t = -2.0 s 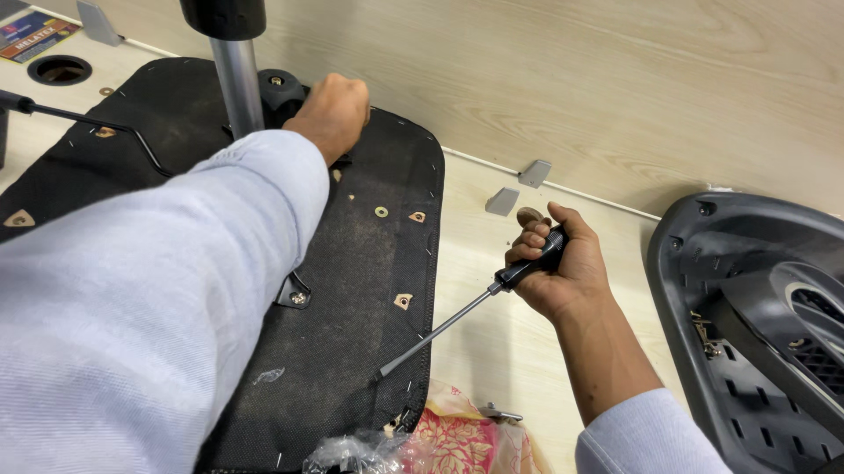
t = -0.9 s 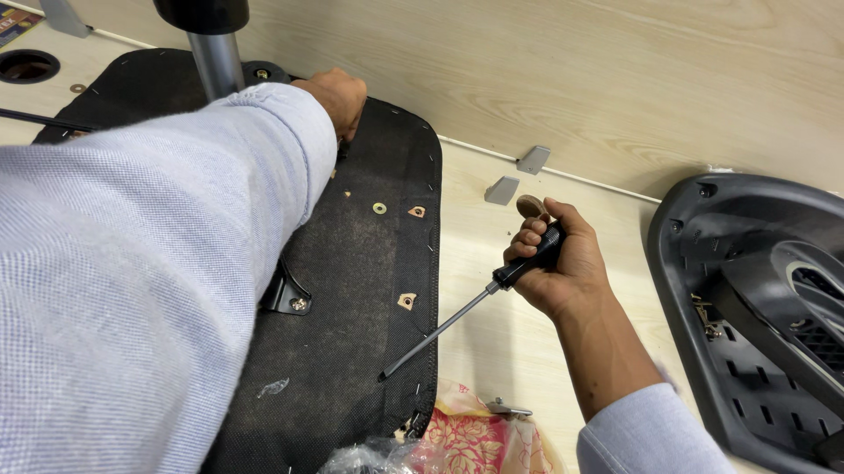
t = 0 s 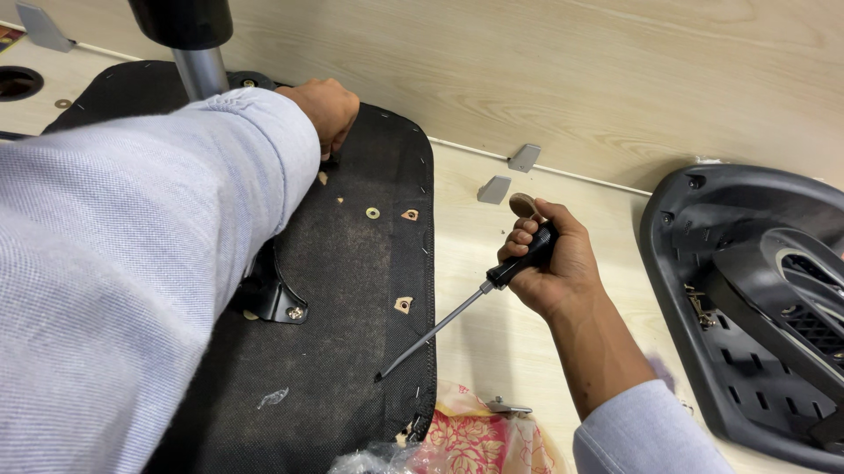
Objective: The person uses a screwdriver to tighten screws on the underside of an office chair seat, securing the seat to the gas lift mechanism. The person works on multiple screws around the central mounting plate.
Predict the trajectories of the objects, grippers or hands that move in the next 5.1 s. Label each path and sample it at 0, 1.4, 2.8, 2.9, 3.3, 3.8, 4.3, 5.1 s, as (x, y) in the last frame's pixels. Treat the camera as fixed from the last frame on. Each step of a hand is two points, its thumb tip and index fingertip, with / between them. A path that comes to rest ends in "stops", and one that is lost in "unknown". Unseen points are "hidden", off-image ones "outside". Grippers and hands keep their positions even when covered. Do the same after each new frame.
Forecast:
black-handled screwdriver: (492, 282) (417, 184) (413, 153) (385, 184) (410, 151) (399, 158) (412, 181) (410, 196)
left hand: (323, 156)/(332, 150) (328, 135)/(323, 106) (323, 138)/(294, 101) (324, 136)/(294, 101) (320, 134)/(289, 103) (320, 142)/(288, 103) (333, 146)/(335, 142) (344, 150)/(345, 126)
right hand: (537, 200)/(522, 203) (402, 191)/(401, 169) (414, 182)/(407, 141) (409, 189)/(394, 149) (413, 181)/(409, 140) (404, 190)/(395, 149) (414, 193)/(415, 160) (410, 213)/(420, 185)

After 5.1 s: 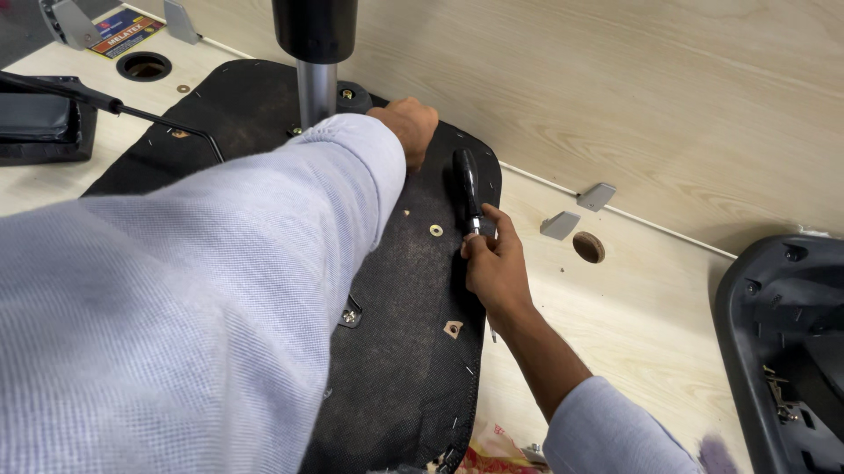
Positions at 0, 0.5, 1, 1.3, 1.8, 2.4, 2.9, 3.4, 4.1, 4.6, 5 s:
left hand: (415, 167)/(419, 143) (407, 133)/(405, 119) (401, 160)/(408, 151) (400, 160)/(403, 159) (403, 161)/(423, 159) (401, 167)/(415, 166) (405, 163)/(426, 162) (405, 172)/(415, 154) (411, 158)/(412, 159) stops

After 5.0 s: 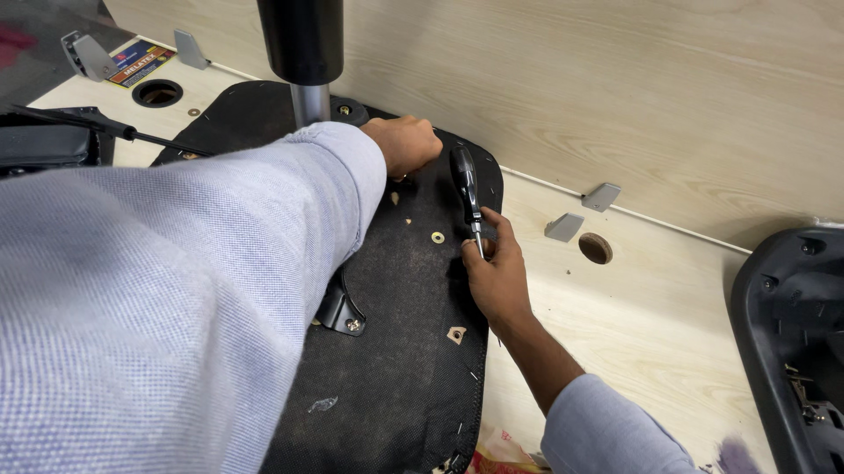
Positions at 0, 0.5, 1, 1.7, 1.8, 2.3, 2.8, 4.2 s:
left hand: (404, 168)/(413, 169) (410, 168)/(414, 168) (409, 158)/(416, 154) (404, 168)/(400, 170) (406, 161)/(406, 161) (410, 156)/(401, 140) (415, 157)/(422, 144) (425, 165)/(429, 164)

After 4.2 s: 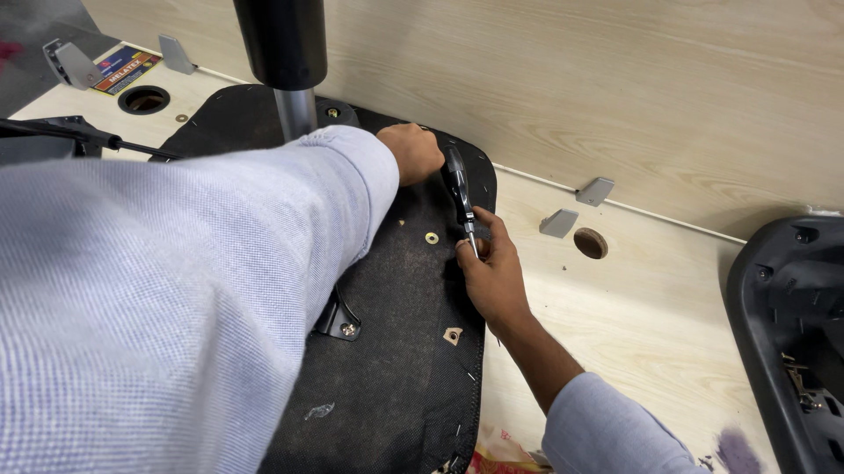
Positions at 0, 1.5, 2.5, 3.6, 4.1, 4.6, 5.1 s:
black-handled screwdriver: (468, 224) (469, 224) (470, 224) (470, 224) (469, 223) (467, 223) (510, 226)
left hand: (417, 165)/(421, 163) (399, 167)/(404, 155) (403, 176)/(413, 164) (395, 176)/(411, 173) (420, 158)/(422, 149) (414, 168)/(423, 167) (399, 178)/(399, 173)
right hand: (461, 245)/(473, 212) (462, 245)/(475, 213) (463, 246)/(475, 213) (462, 245)/(475, 212) (462, 244)/(475, 212) (460, 245)/(473, 213) (527, 171)/(503, 200)

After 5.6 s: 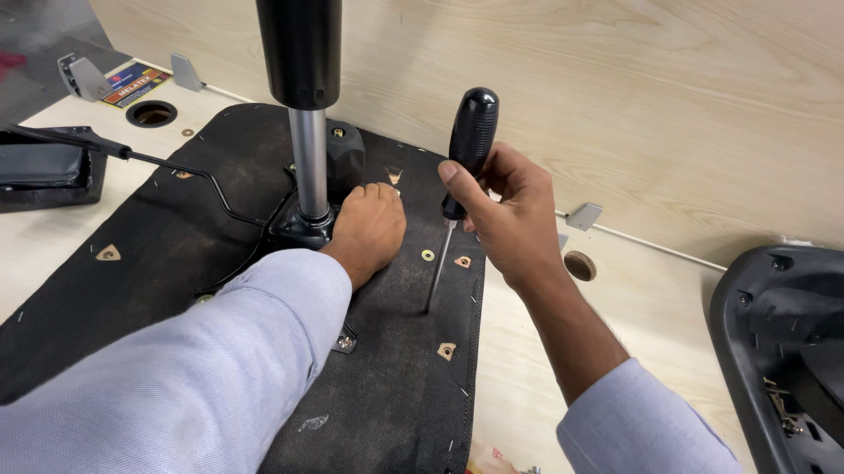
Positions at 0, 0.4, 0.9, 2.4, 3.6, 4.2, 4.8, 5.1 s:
black-handled screwdriver: (452, 219) (456, 189) (504, 167) (447, 195) (434, 170) (435, 160) (424, 147) (427, 145)
left hand: (392, 216)/(385, 203) (391, 220)/(387, 206) (389, 218)/(383, 209) (387, 205)/(394, 177) (403, 194)/(403, 186) (413, 167)/(411, 173) (398, 201)/(399, 187) (397, 206)/(394, 165)
right hand: (445, 168)/(458, 172) (484, 143)/(545, 64) (552, 135)/(626, 92) (470, 203)/(490, 186) (429, 144)/(477, 137) (447, 131)/(475, 84) (438, 106)/(475, 47) (462, 108)/(471, 42)

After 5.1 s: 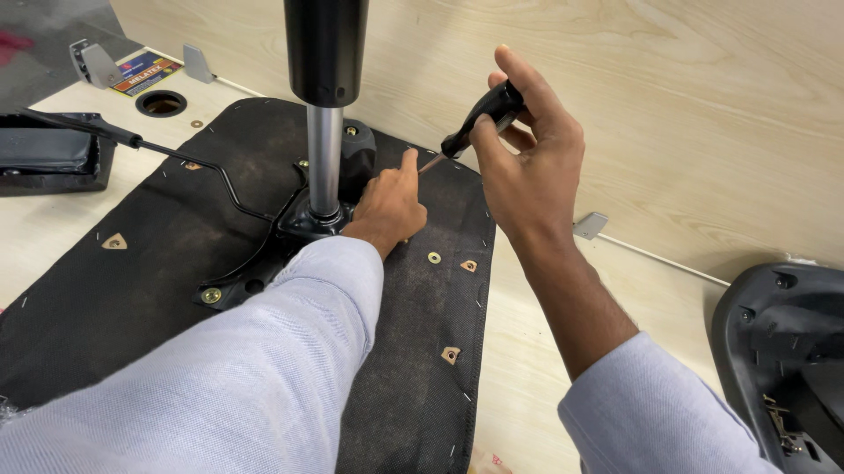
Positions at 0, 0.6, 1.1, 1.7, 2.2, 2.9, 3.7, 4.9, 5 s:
left hand: (407, 209)/(407, 167) (406, 198)/(404, 185) (407, 199)/(404, 185) (406, 182)/(403, 184) (409, 185)/(405, 185) (407, 187)/(406, 185) stops
right hand: (486, 115)/(501, 49) (469, 95)/(494, 29) (462, 97)/(489, 12) (471, 98)/(492, 26) (462, 101)/(491, 34) (470, 101)/(495, 47) (493, 100)/(520, 40) (480, 100)/(519, 27) (492, 103)/(528, 28)

